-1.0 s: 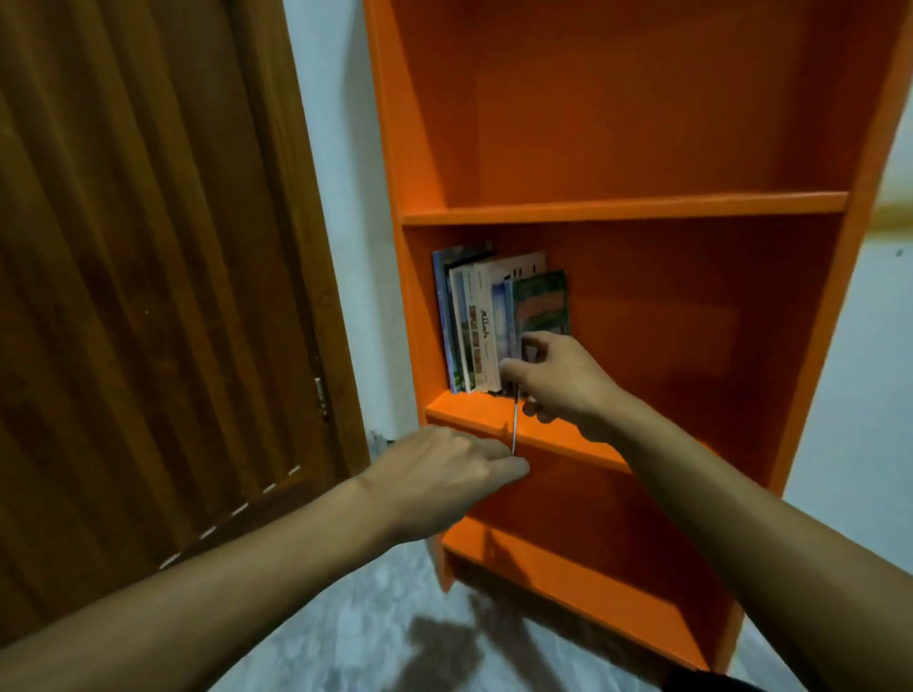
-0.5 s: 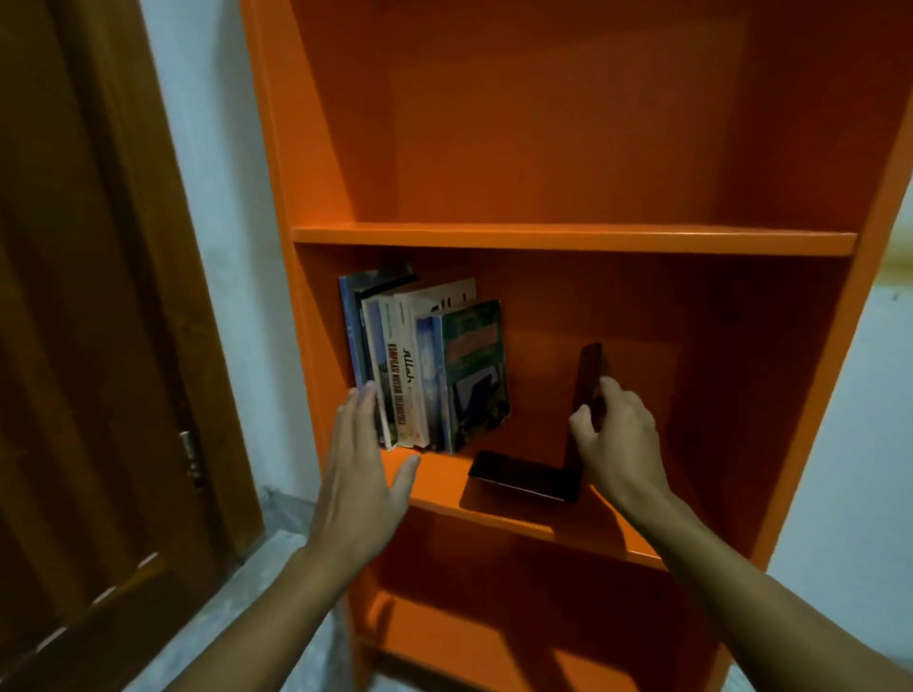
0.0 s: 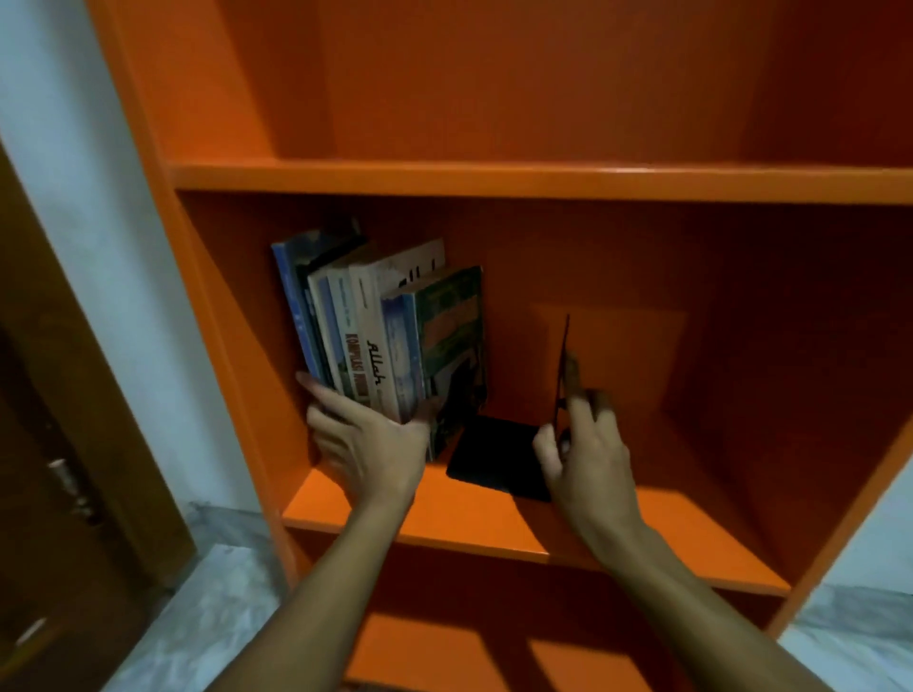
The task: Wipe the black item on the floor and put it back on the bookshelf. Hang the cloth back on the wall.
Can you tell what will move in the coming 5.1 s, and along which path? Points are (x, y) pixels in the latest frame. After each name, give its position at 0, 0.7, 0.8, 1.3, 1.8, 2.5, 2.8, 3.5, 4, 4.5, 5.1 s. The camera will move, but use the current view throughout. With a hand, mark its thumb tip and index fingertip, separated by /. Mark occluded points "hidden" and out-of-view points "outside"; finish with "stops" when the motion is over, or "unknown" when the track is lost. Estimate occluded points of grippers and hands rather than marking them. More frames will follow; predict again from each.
black metal bookend: (545, 435) (463, 411) (449, 389) (440, 384) (427, 368) (422, 382) (422, 382) (422, 382) (422, 382) (422, 382) hidden
bunch of books: (382, 350) (365, 344) (362, 346) (360, 347) (353, 340) (349, 372) stops
left hand: (437, 394)/(302, 379) (428, 363)/(298, 334) (416, 369)/(291, 340) (410, 430)/(371, 347) (373, 443)/(365, 350) (335, 573)/(363, 533) outside outside outside outside unknown
right hand: (540, 424)/(568, 352) (454, 429)/(474, 410) (424, 426)/(448, 415) (428, 446)/(447, 458) (417, 420)/(413, 376) (384, 633)/(386, 641) outside outside outside unknown

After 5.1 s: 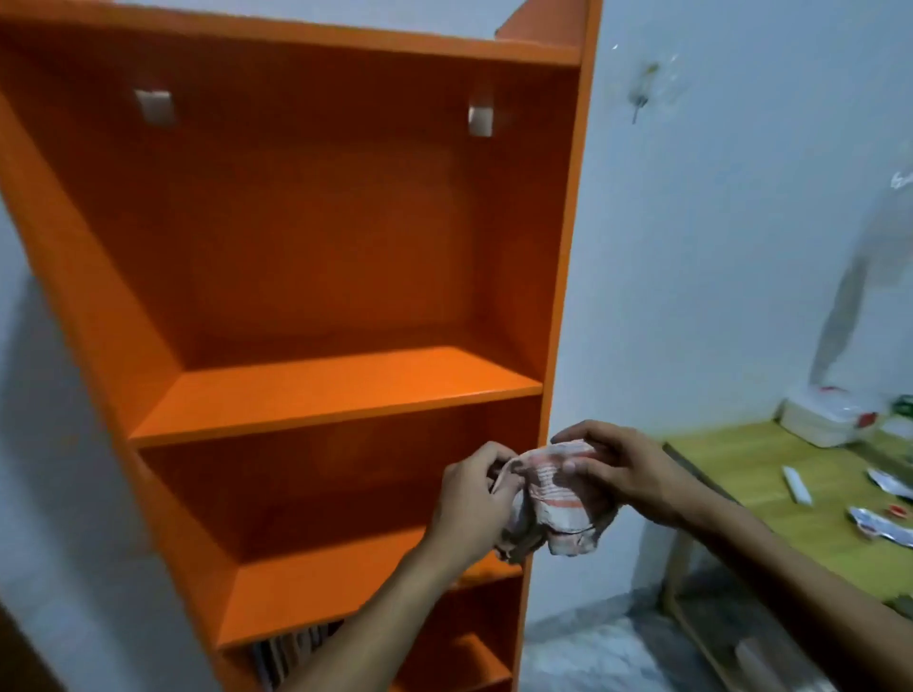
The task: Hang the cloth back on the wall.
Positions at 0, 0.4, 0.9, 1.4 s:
white cloth with red stripes: (555, 498) (692, 276) (692, 156) (652, 121)
left hand: (518, 475)/(518, 476) (653, 259)/(660, 259) (634, 152)/(655, 139) (611, 102)/(630, 85)
right hand: (565, 459)/(556, 450) (684, 268)/(678, 267) (694, 135)/(690, 130) (664, 107)/(647, 89)

